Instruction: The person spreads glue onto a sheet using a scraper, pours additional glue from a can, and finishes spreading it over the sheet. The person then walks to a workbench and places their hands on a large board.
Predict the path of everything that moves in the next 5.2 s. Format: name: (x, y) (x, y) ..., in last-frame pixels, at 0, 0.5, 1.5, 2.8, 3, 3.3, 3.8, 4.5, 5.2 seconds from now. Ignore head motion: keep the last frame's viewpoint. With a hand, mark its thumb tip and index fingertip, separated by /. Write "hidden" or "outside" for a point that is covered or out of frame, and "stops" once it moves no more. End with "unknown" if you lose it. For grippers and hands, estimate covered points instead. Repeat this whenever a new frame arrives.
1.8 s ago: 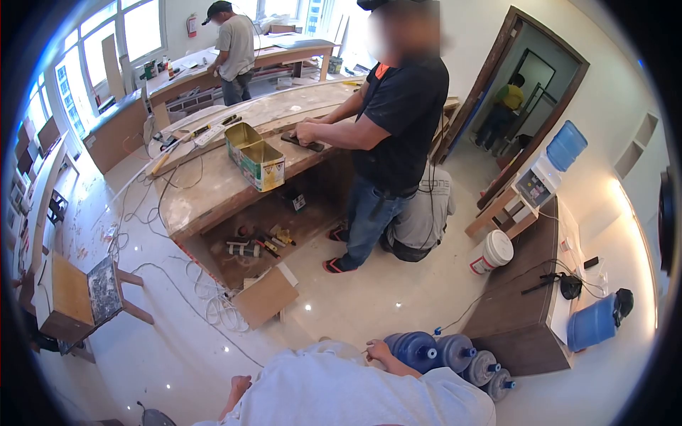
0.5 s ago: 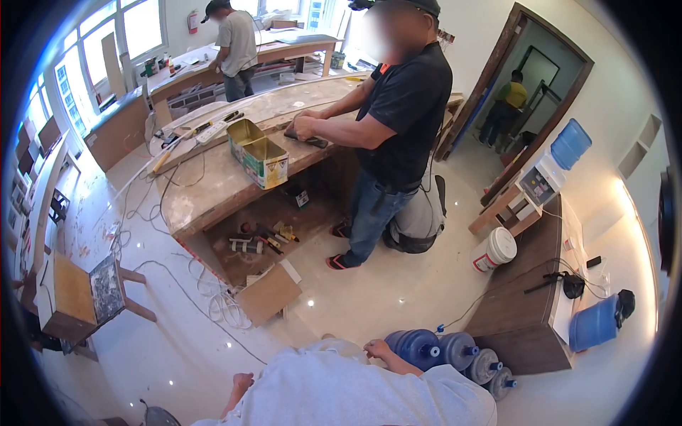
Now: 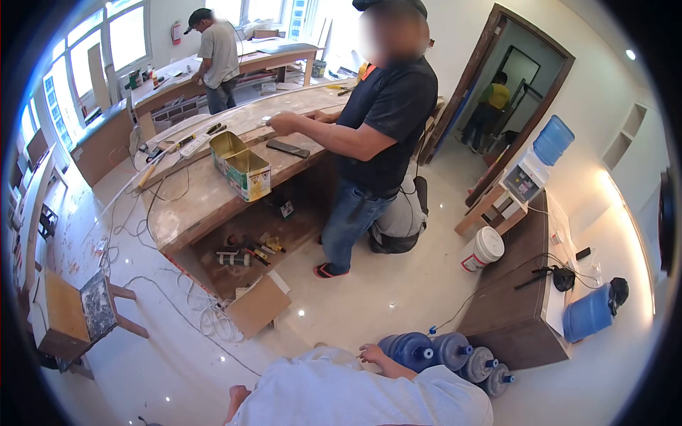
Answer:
long white edging strip: (127, 185) (127, 185) (127, 185) (127, 185) (127, 185) (117, 219) (95, 193) (67, 192) (53, 178)
left hand: (251, 390)/(246, 391) (250, 394)/(248, 396) (249, 416)/(248, 418) (135, 397)/(139, 400) (123, 373)/(127, 379) (88, 306)/(90, 308) (93, 304)/(94, 306) (94, 247)/(95, 246) (74, 231)/(75, 233)
right hand: (361, 357)/(359, 350) (358, 353)/(357, 353) (292, 311)/(295, 314) (88, 296)/(90, 296) (63, 257)/(59, 252) (92, 245)/(93, 244) (89, 233)/(90, 234) (91, 214)/(92, 204) (89, 179)/(91, 181)

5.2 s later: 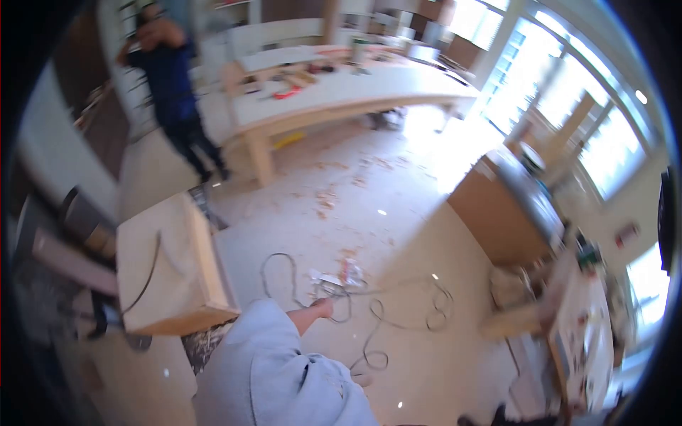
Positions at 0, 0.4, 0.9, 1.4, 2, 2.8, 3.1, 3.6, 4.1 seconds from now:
left hand: (326, 311)/(325, 309) (300, 320)/(295, 322) (353, 307)/(347, 308) (379, 150)/(380, 153) (373, 204)/(370, 204) (374, 79)/(364, 75) (373, 81)/(365, 78) (368, 78)/(359, 76) (396, 80)/(388, 88)
right hand: (401, 400)/(401, 398) (459, 323)/(457, 324) (464, 240)/(464, 242) (446, 208)/(446, 212) (435, 156)/(435, 157) (395, 81)/(392, 78) (395, 82)/(391, 76) (397, 78)/(393, 73) (398, 84)/(393, 79)

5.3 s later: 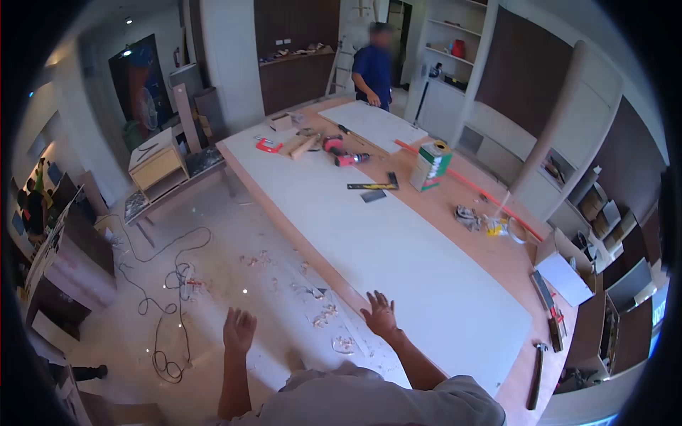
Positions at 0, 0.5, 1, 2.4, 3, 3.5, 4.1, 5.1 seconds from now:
left hand: (229, 309)/(239, 310) (282, 165)/(334, 149) (306, 255)/(322, 255) (339, 309)/(333, 295) (382, 309)/(377, 289) (417, 281)/(424, 277) (418, 295)/(403, 271) (272, 383)/(264, 384)
right hand: (361, 311)/(370, 293) (433, 342)/(445, 331) (437, 331)/(447, 326) (467, 353)/(479, 348) (476, 362)/(489, 358) (426, 291)/(436, 279) (410, 297)/(397, 296) (443, 314)/(451, 304)

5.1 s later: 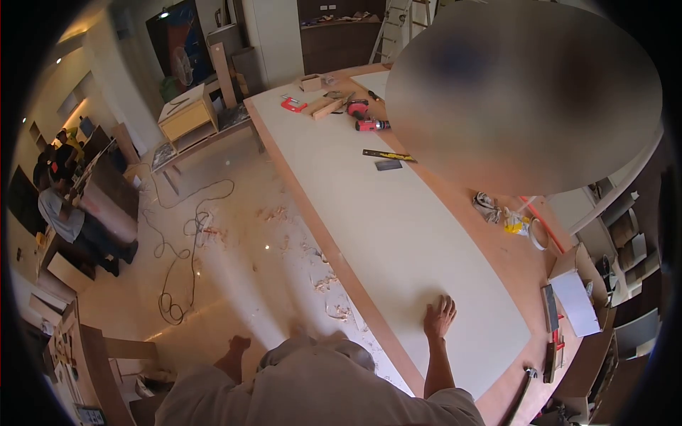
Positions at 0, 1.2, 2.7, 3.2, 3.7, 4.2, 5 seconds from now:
left hand: (250, 336)/(243, 336) (375, 281)/(380, 264) (419, 303)/(445, 290) (414, 330)/(446, 315) (447, 371)/(471, 341) (494, 329)/(482, 298) (408, 317)/(407, 293)
right hand: (430, 306)/(443, 296) (420, 340)/(423, 339) (424, 295)/(412, 285) (417, 319)/(412, 314) (443, 362)/(428, 357) (495, 340)/(476, 311) (443, 336)/(452, 325)

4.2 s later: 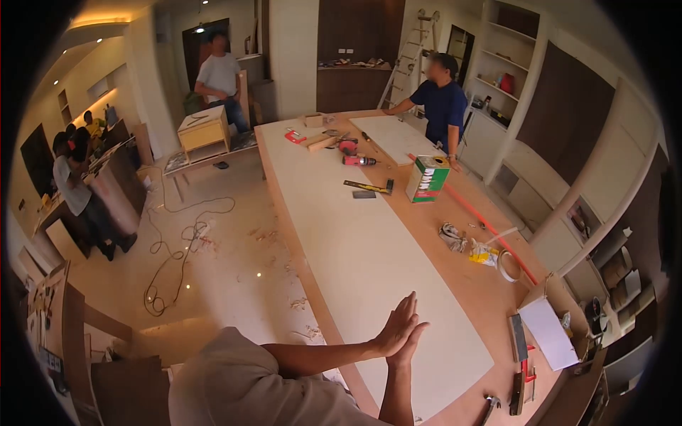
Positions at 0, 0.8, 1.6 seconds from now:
left hand: (416, 317)/(410, 292) (354, 317)/(356, 297) (326, 218)/(320, 201)
right hand: (419, 330)/(406, 306) (381, 336)/(393, 329) (394, 366)/(407, 363)

